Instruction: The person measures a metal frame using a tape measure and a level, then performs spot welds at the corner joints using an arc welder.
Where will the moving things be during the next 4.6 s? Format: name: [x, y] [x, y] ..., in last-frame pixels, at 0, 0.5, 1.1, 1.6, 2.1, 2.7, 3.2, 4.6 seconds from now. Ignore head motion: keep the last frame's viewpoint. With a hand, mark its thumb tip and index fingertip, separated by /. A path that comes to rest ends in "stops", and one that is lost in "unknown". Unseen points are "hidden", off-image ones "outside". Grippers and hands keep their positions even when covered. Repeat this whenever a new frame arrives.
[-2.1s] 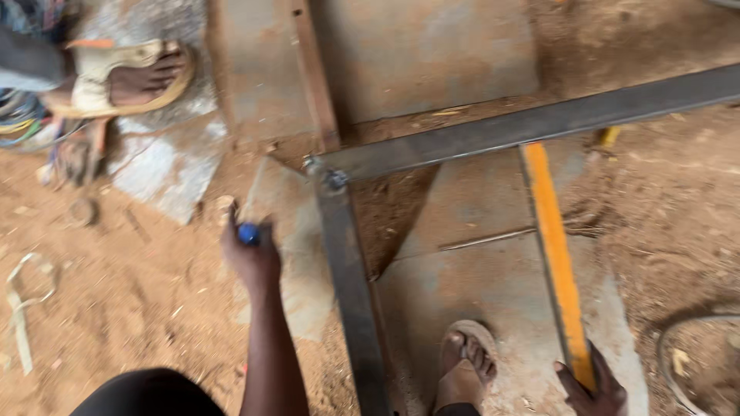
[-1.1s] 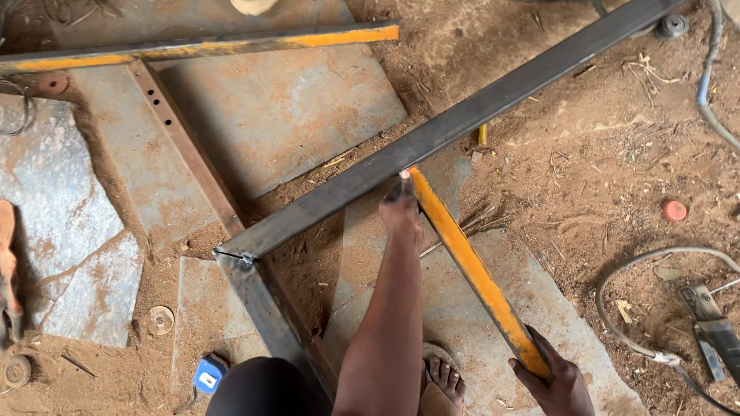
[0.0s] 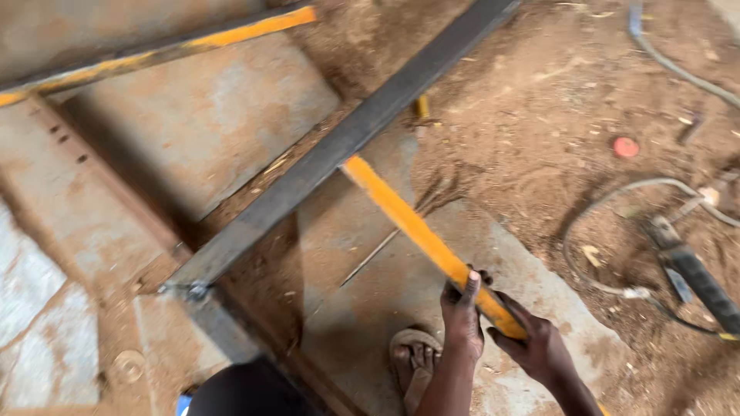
yellow painted metal bar: [451, 265] [486, 305] [457, 283] [455, 274] [451, 269] [447, 267] stops
welding electrode holder with rod: [694, 275] [694, 275] [694, 275] [617, 260] [554, 248] [465, 253] stops
left hand: [471, 269]/[465, 266] [480, 264]/[478, 275] [475, 273]/[474, 277] [480, 273]/[480, 274] [478, 273]/[479, 270] [459, 270]/[480, 263] stops
right hand: [493, 332]/[503, 292] [494, 337]/[503, 299] [499, 303]/[480, 291] [494, 290]/[457, 286] [483, 285]/[495, 246] [442, 289]/[471, 237] [435, 294]/[462, 239] [440, 292]/[463, 238]

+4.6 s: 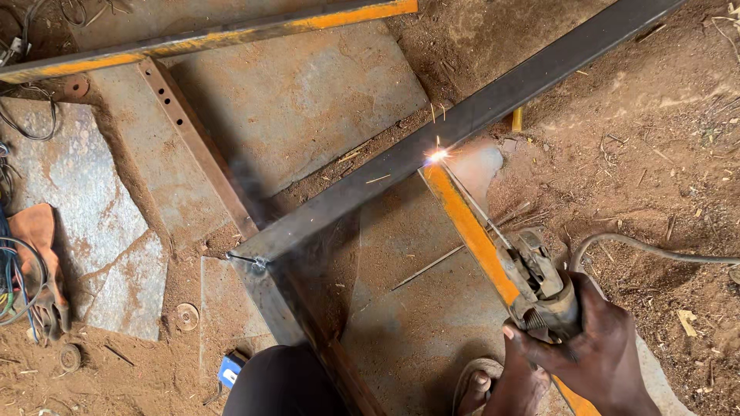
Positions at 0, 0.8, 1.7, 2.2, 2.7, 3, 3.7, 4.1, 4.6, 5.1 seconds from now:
blue tape measure: [231, 370] [231, 370] [231, 370] [231, 370] [231, 370] [231, 370] [231, 370] [231, 370] [234, 377] outside
yellow painted metal bar: [509, 292] [509, 292] [510, 294] [519, 297] [520, 300] [528, 311] [546, 345] [527, 312] [492, 325] [461, 374]
welding electrode holder with rod: [545, 292] [544, 289] [545, 291] [623, 262] [619, 265] [623, 274] [610, 255] stops
left hand: [526, 300]/[551, 297] [524, 304]/[546, 299] [548, 305]/[552, 303] [562, 310]/[559, 314] [560, 312]/[541, 315] [557, 310]/[545, 314] [537, 319]/[520, 310] [237, 352]/[226, 330] [256, 385]/[211, 361] outside/[278, 380]
right hand: [514, 330]/[553, 278] [513, 329]/[558, 274] [515, 330]/[563, 276] [588, 278]/[634, 248] [605, 277]/[624, 242] [602, 317]/[634, 307] outside/[601, 402] [576, 412]/[596, 395] [528, 390]/[555, 372] [298, 410]/[300, 378]

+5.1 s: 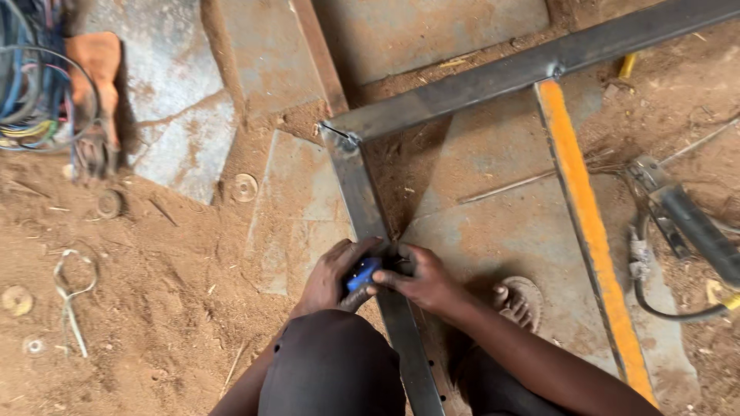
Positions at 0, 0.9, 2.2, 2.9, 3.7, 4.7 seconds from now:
blue tape measure: [362, 275] [291, 208] [307, 196] [308, 195] [654, 342] outside
yellow painted metal bar: [595, 243] [595, 235] [602, 212] [598, 220] [553, 277] [553, 277]
left hand: [378, 288]/[377, 237] [297, 196]/[295, 195] [313, 187]/[313, 185] [312, 185]/[312, 183] [663, 343]/[652, 344] outside
right hand: [378, 275]/[376, 252] [583, 266]/[624, 246] [596, 325]/[613, 315] [595, 324]/[614, 313] outside/[696, 365] outside

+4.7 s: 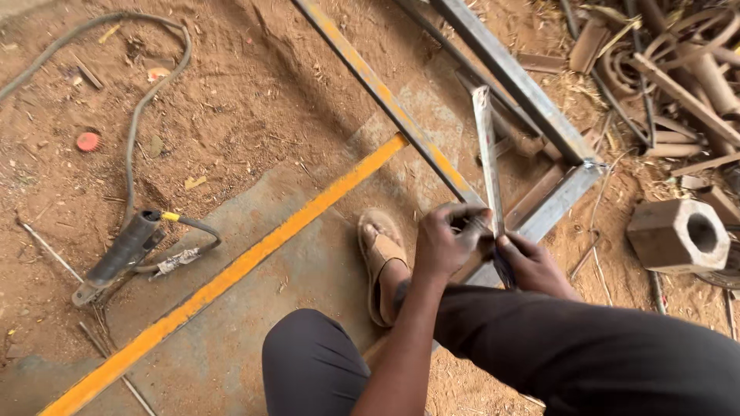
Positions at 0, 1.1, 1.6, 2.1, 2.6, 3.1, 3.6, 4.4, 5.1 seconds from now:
blue tape measure: [504, 263] [565, 341] [551, 326] [553, 330] [561, 341] [567, 347] [570, 334] [576, 332] [576, 331]
yellow painted metal bar: [237, 272] [237, 272] [267, 239] [268, 235] [268, 242] [264, 253] [270, 227] [269, 230] [266, 236]
left hand: [490, 216]/[481, 217] [401, 185]/[394, 184] [358, 190]/[337, 168] [355, 187]/[337, 166] [359, 186]/[341, 166] [356, 192]/[339, 171] stops
right hand: [500, 238]/[487, 236] [555, 329]/[559, 341] [541, 317]/[544, 329] [545, 318]/[545, 334] [547, 322]/[548, 337] [549, 324]/[547, 337] [549, 314]/[549, 331] stops

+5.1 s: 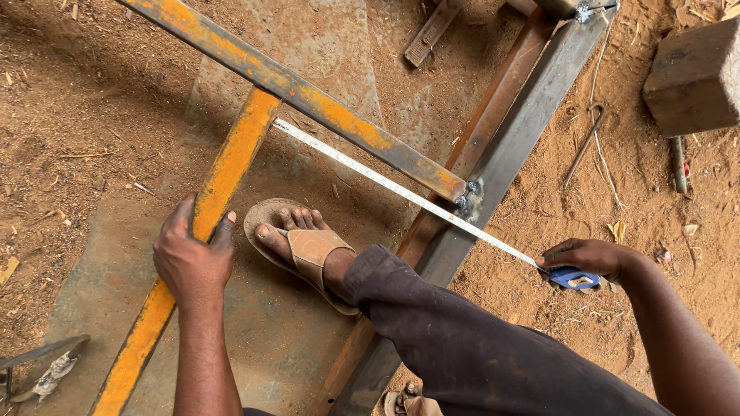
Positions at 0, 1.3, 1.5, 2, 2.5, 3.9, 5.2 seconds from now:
blue tape measure: [571, 277] [563, 284] [556, 268] [573, 270] [574, 265] [573, 270] hidden
yellow painted metal bar: [185, 254] [171, 271] [157, 253] [160, 297] [151, 303] [176, 277] outside
left hand: [230, 221]/[190, 200] [224, 220]/[190, 199] [214, 197]/[176, 176] [225, 217]/[184, 197] [227, 219]/[190, 194] [234, 218]/[195, 197] [161, 309]/[120, 311]
right hand: [542, 260]/[543, 275] [536, 259]/[531, 262] [538, 251]/[526, 259] [544, 250]/[541, 257] [539, 247]/[543, 264] [546, 255]/[545, 259] [228, 253]/[208, 231]

